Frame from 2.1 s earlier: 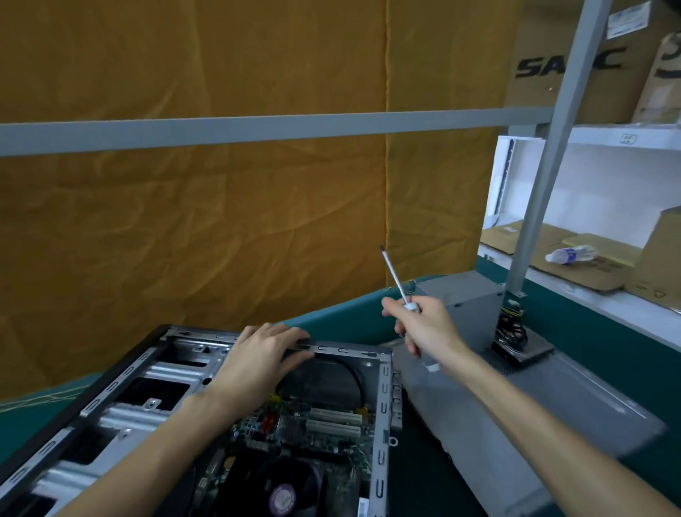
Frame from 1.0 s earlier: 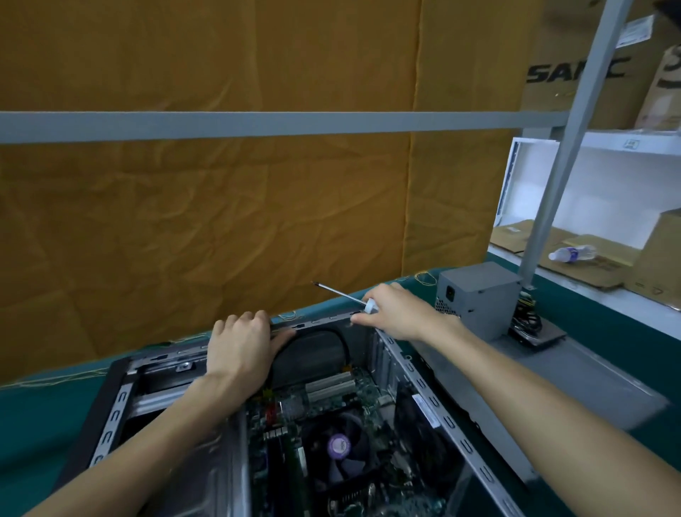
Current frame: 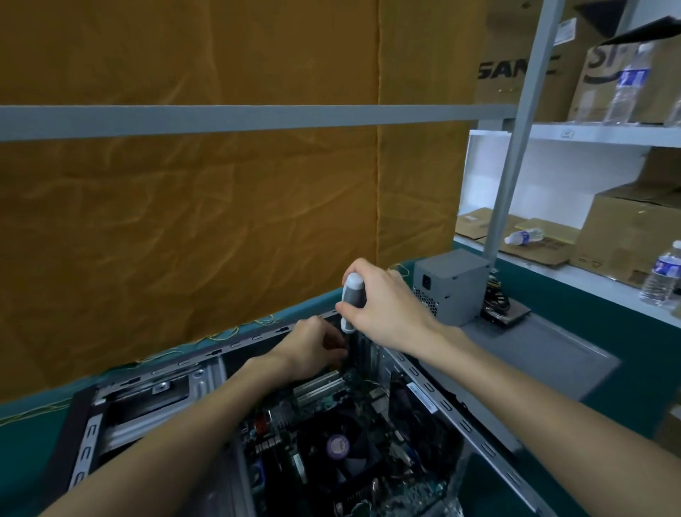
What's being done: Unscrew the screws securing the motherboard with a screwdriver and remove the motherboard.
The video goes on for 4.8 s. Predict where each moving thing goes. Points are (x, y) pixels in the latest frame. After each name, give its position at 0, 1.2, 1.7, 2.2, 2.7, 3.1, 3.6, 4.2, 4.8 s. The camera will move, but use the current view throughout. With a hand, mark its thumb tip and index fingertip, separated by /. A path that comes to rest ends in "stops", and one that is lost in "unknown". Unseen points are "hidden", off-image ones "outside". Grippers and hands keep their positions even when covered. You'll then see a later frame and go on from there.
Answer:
gray and white screwdriver: (349, 318) (348, 328) (347, 327) (346, 331) (350, 336) stops
left hand: (345, 352)/(342, 360) (349, 358)/(343, 365) (346, 355)/(343, 363) (346, 371)/(343, 380) (351, 373)/(354, 354) (351, 371)/(356, 356) (351, 373)/(355, 353) stops
right hand: (339, 303)/(347, 289) (334, 316)/(341, 305) (333, 314)/(344, 302) (313, 297)/(348, 292) (327, 318)/(338, 303) (327, 314)/(347, 298) (347, 331)/(339, 316) (342, 326)/(337, 310) (334, 315)/(336, 299)

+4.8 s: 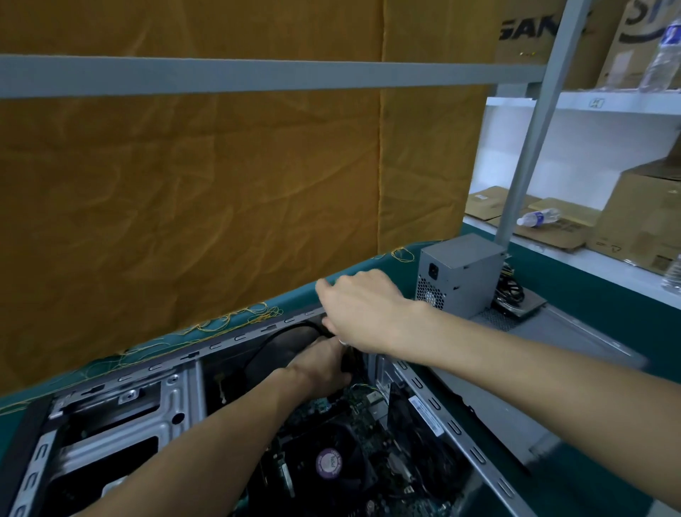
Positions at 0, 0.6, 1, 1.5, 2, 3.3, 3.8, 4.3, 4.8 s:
gray and white screwdriver: (344, 339) (346, 339) (347, 342) (337, 345) (406, 253) (421, 317) (422, 303) (393, 352) (323, 319)
open desktop computer case: (275, 446) (275, 446) (275, 446) (275, 446) (275, 446) (275, 446) (275, 446) (258, 474) (245, 496)
left hand: (349, 369)/(353, 344) (348, 371)/(357, 345) (347, 371)/(351, 344) (348, 367)/(350, 353) (346, 366)/(344, 370) (324, 311)/(334, 302) (315, 312)/(333, 301) (276, 322)/(268, 319) (187, 360)/(168, 374)
right hand: (327, 313)/(330, 294) (327, 327)/(334, 291) (321, 323)/(331, 296) (344, 335)/(326, 332) (419, 256)/(414, 260) (416, 322)/(425, 334) (404, 304)/(417, 326) (380, 367)/(407, 370) (308, 343)/(336, 330)

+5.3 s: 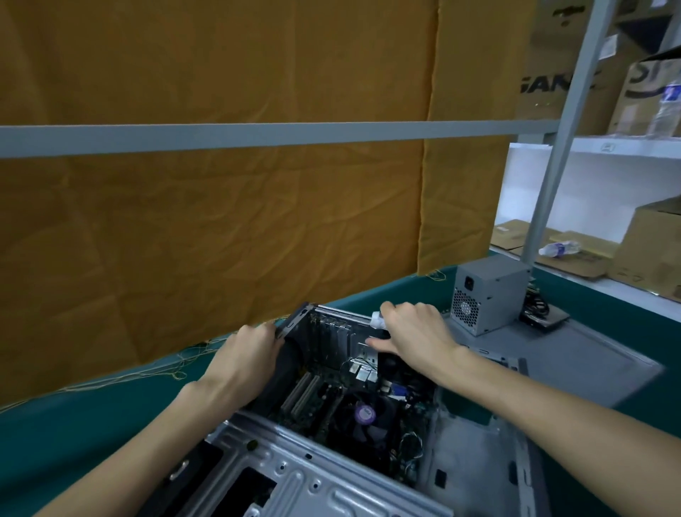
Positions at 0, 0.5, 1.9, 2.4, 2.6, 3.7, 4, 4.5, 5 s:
gray and white screwdriver: (379, 321) (358, 300) (334, 332) (332, 336) (332, 335) (328, 336) (337, 337) (337, 338) (329, 339)
left hand: (280, 334)/(268, 345) (327, 357)/(327, 362) (330, 396)/(338, 382) (333, 401)/(339, 384) (334, 396)/(341, 385) (323, 379)/(326, 377) (323, 377)/(327, 379) (325, 377)/(325, 379) (322, 380)/(326, 373)
right hand: (362, 339)/(392, 322) (339, 306)/(361, 318) (323, 322)/(336, 308) (320, 328)/(333, 312) (313, 323)/(337, 307) (324, 328)/(319, 323) (318, 316)/(331, 302) (337, 334)/(329, 317) (315, 324)/(317, 303)

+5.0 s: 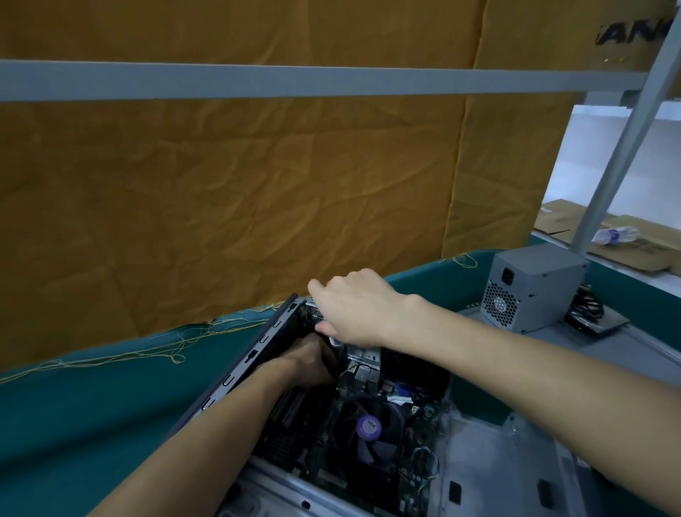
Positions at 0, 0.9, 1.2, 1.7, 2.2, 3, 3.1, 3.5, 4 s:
gray and white screwdriver: (335, 339) (340, 340) (337, 341) (334, 339) (337, 340) (329, 337) (332, 334) (337, 341) (354, 298)
left hand: (327, 378)/(333, 372) (329, 380)/(339, 372) (327, 379)/(335, 373) (330, 378)/(336, 371) (330, 376)/(337, 372) (326, 375)/(330, 372) (326, 374)/(332, 371) (337, 378)/(335, 369) (340, 372)/(338, 369)
right hand: (319, 321)/(323, 296) (326, 327)/(334, 299) (319, 327)/(328, 296) (337, 331)/(319, 311) (321, 321)/(325, 291) (338, 328)/(312, 314) (328, 331)/(321, 300) (320, 324)/(321, 300) (345, 297)/(345, 282)

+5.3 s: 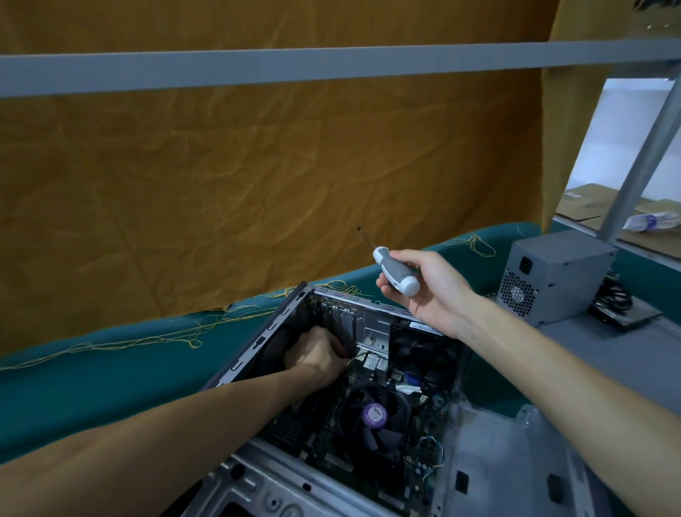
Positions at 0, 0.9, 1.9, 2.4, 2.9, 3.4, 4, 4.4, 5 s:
gray and white screwdriver: (386, 260) (384, 262) (387, 277) (395, 275) (520, 281) (508, 311) (482, 327) (446, 313) (488, 339)
open desktop computer case: (351, 441) (351, 441) (351, 441) (351, 441) (351, 441) (351, 441) (366, 429) (351, 431) (348, 439)
left hand: (353, 358)/(345, 359) (352, 358)/(343, 362) (350, 319)/(352, 327) (369, 283)/(378, 283) (395, 289)/(387, 316) (389, 291)/(383, 321) (391, 310)/(385, 300) (359, 303)/(351, 300) (415, 357)/(420, 352)
right hand: (386, 256)/(378, 262) (385, 259)/(375, 268) (351, 308)/(363, 305) (367, 283)/(371, 287) (500, 299)/(501, 300) (500, 319)/(504, 326) (448, 335)/(503, 344) (417, 331)/(449, 324) (487, 333)/(504, 316)

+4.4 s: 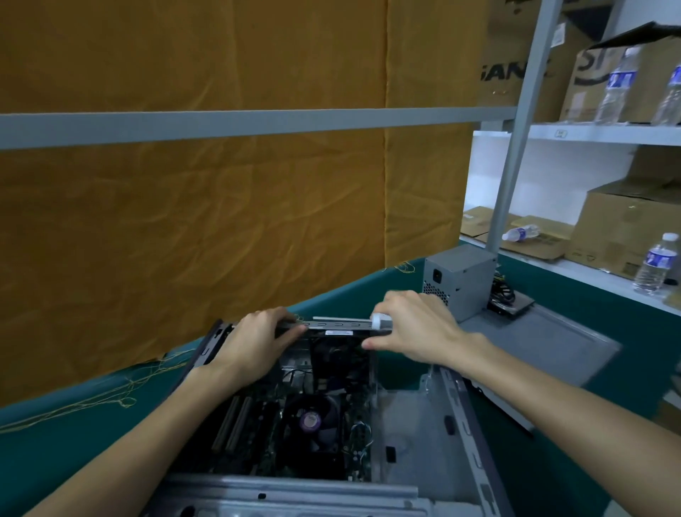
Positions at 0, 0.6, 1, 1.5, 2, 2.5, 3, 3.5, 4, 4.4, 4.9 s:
gray and white screwdriver: (380, 322) (413, 335) (396, 352) (374, 357) (373, 355) (370, 357) (366, 355) (373, 364) (379, 361) (381, 369) (377, 361)
left hand: (305, 325)/(297, 325) (359, 363)/(363, 359) (369, 385)/(375, 389) (345, 390)/(367, 394) (346, 387)/(369, 388) (345, 388)/(365, 390) (359, 406)/(359, 405) (362, 402)/(353, 395) (364, 397)/(354, 384) stops
right hand: (358, 341)/(384, 331) (411, 329)/(421, 314) (382, 342)/(396, 328) (360, 346)/(374, 332) (357, 346)/(374, 331) (359, 349)/(373, 331) (358, 349)/(359, 321) (375, 354)/(360, 338) (365, 355)/(376, 325) (369, 357)/(379, 338) (366, 360)/(369, 324)

